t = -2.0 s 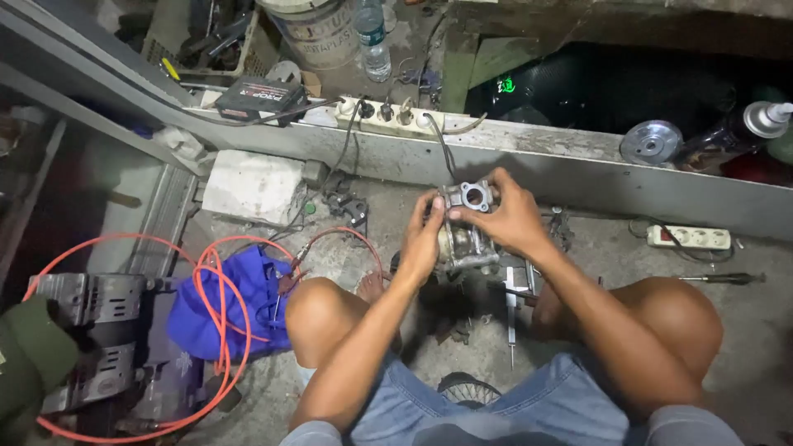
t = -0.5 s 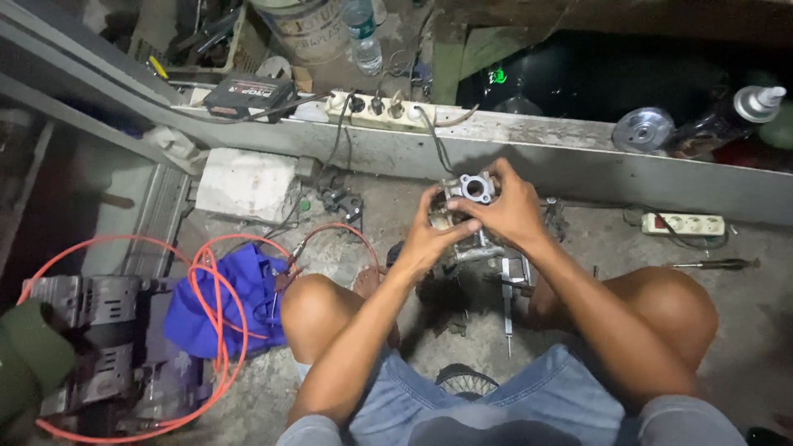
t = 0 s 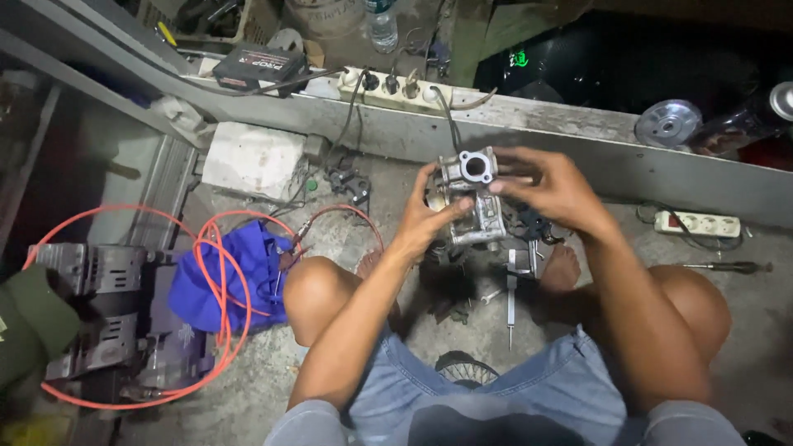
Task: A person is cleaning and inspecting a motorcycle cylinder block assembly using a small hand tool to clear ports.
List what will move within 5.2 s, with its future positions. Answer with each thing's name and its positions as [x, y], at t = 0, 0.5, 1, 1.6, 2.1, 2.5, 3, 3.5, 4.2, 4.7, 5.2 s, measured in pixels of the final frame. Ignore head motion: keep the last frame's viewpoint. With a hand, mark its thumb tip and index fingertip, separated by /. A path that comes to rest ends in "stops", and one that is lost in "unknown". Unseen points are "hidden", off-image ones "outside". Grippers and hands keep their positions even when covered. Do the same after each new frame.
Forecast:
silver metal cylinder block: [470, 199] [454, 187] [438, 198] [458, 182] [480, 205] [483, 219] [480, 222] [478, 198] [461, 172] [427, 176] [429, 175]
left hand: [472, 201]/[440, 165] [405, 177]/[443, 158] [432, 189]/[420, 186] [413, 149]/[428, 154] [468, 182]/[457, 175] [493, 212]/[466, 178] [491, 223]/[464, 184] [442, 172]/[442, 151] [467, 189]/[399, 157] [436, 168]/[383, 165] [456, 181]/[394, 167]
right hand: [493, 190]/[491, 156] [520, 159]/[516, 141] [544, 139]/[551, 136] [504, 164]/[499, 155] [486, 195]/[491, 173] [481, 206]/[476, 169] [482, 211]/[479, 177] [495, 188]/[502, 152] [489, 156]/[512, 142] [444, 199]/[462, 191] [461, 182]/[466, 178]

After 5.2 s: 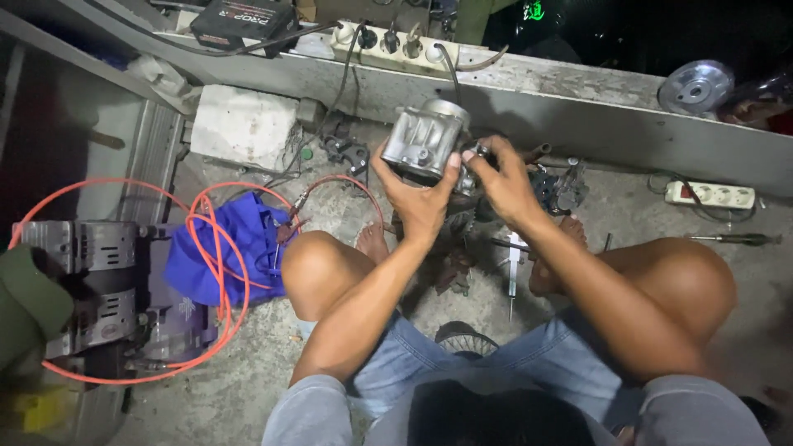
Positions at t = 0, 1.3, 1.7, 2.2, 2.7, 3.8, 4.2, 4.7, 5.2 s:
silver metal cylinder block: [431, 149] [422, 138] [416, 138] [420, 137] [421, 139] [430, 142] [431, 141] [426, 141] [416, 140]
small dark scraping tool: hidden hidden hidden hidden [461, 133] [482, 154] [479, 147] [472, 146] [468, 149]
left hand: [461, 157]/[393, 140] [461, 147]/[389, 131] [450, 143]/[385, 134] [457, 145]/[390, 135] [448, 147]/[388, 135] [460, 157]/[401, 123] [463, 155]/[398, 124] [463, 155]/[393, 128] [460, 147]/[385, 125]
right hand: [465, 156]/[471, 151] [457, 142]/[456, 123] [449, 142]/[450, 121] [459, 134]/[463, 128] [451, 145]/[459, 138] [467, 170]/[469, 151] [466, 156]/[466, 148] [464, 148]/[460, 142] [458, 156]/[472, 145]

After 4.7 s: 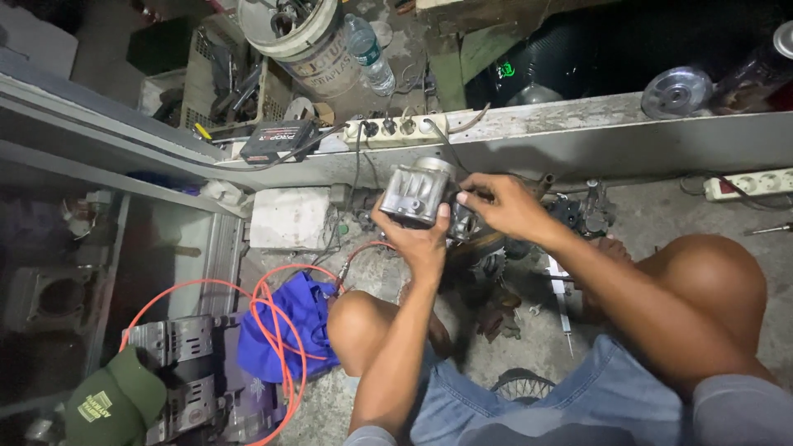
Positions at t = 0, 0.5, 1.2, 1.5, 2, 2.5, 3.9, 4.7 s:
silver metal cylinder block: [424, 197] [414, 198] [411, 198] [411, 198] [418, 194] [419, 195] [417, 198] [445, 217]
small dark scraping tool: [468, 192] [465, 195] [464, 194] [456, 203] [463, 200] [464, 193] [462, 206] [459, 215]
left hand: [456, 202]/[396, 192] [451, 196]/[388, 191] [437, 199]/[386, 196] [438, 199]/[389, 198] [446, 197]/[393, 195] [451, 196]/[396, 194] [452, 199]/[398, 191] [440, 199]/[416, 192]
right hand: [461, 195]/[457, 191] [458, 203]/[469, 191] [455, 199]/[450, 189] [459, 212]/[448, 198] [469, 204]/[457, 194] [470, 201]/[463, 200] [462, 217]/[462, 214] [474, 221]/[470, 228]

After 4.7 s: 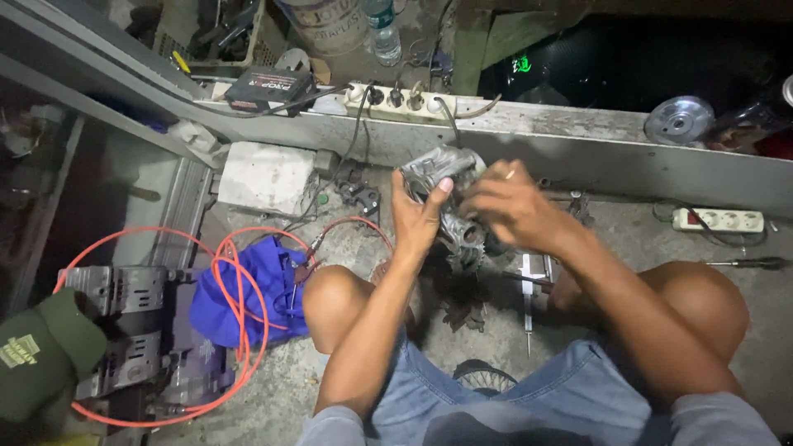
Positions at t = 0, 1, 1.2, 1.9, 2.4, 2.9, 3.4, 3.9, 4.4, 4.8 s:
small dark scraping tool: [463, 198] [463, 200] [474, 202] [468, 204] [465, 199] [460, 198] [452, 190] stops
left hand: [447, 178]/[419, 167] [449, 182]/[432, 176] [439, 181]/[422, 175] [438, 182]/[418, 176] [445, 183]/[429, 176] [443, 174]/[424, 167] [436, 174]/[415, 175] [448, 175]/[423, 175] stops
right hand: [477, 207]/[472, 213] [477, 223]/[467, 230] [502, 219]/[491, 218] [487, 217]/[479, 217] [472, 209]/[473, 218] [462, 207]/[465, 203] [458, 196]/[452, 193] [460, 185]/[456, 181] stops

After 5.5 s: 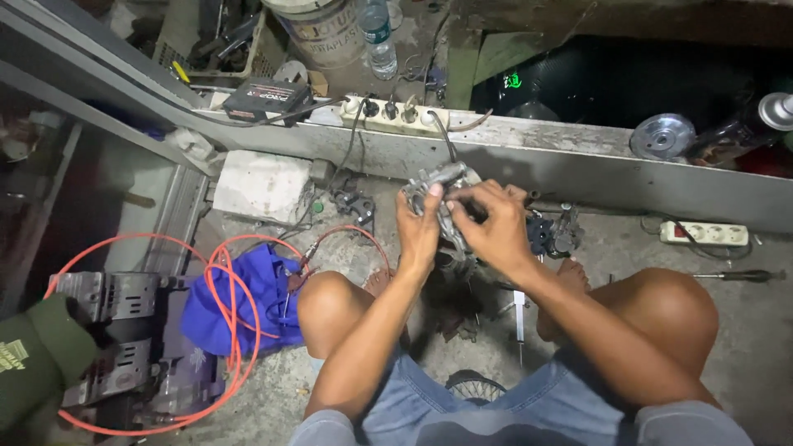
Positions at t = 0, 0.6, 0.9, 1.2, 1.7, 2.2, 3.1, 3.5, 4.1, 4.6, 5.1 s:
silver metal cylinder block: [442, 206] [446, 207] [446, 208] [449, 209] [446, 207] [449, 209] [452, 214] [451, 210] [443, 206] [456, 216] [459, 220]
small dark scraping tool: [449, 198] [452, 203] [456, 198] [458, 193] [453, 206] [459, 201] [460, 209] [460, 207] [457, 194] [515, 159] [477, 185]
left hand: [440, 186]/[424, 189] [443, 185]/[425, 186] [451, 189]/[429, 188] [453, 188]/[431, 190] [442, 185]/[424, 188] [451, 189]/[429, 192] [449, 194]/[433, 197] [453, 184]/[424, 189] [436, 185]/[416, 185] [426, 186]/[454, 182] [440, 190]/[450, 179]
right hand: [453, 205]/[450, 202] [456, 208]/[453, 203] [457, 206]/[456, 201] [460, 198]/[458, 196] [456, 210]/[453, 204] [461, 208]/[459, 204] [465, 215]/[464, 209] [462, 214]/[461, 208] [458, 206]/[458, 194] [511, 170]/[510, 161] [467, 199]/[476, 191]

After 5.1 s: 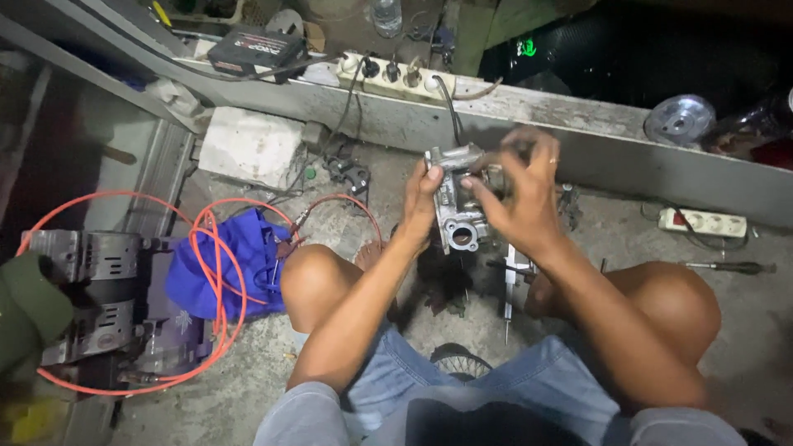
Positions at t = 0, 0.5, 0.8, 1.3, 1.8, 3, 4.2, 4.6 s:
silver metal cylinder block: [460, 198] [460, 212] [448, 208] [432, 197] [424, 191] [457, 213] [459, 211] [452, 227]
plastic bottle with dark green liquid: [495, 227] [495, 227] [495, 227] [489, 225] [498, 208] [568, 247] [577, 256] [579, 250]
left hand: [442, 165]/[454, 153] [471, 185]/[442, 174] [455, 185]/[426, 174] [409, 164]/[433, 166] [412, 166]/[422, 167] [441, 201]/[427, 194] [436, 204]/[430, 190] [446, 191]/[451, 193]
right hand: [471, 176]/[482, 168] [476, 196]/[472, 172] [509, 194]/[480, 165] [485, 244]/[494, 209] [485, 224]/[500, 191] [475, 247]/[512, 223] [483, 275]/[507, 237] [486, 263]/[517, 234]

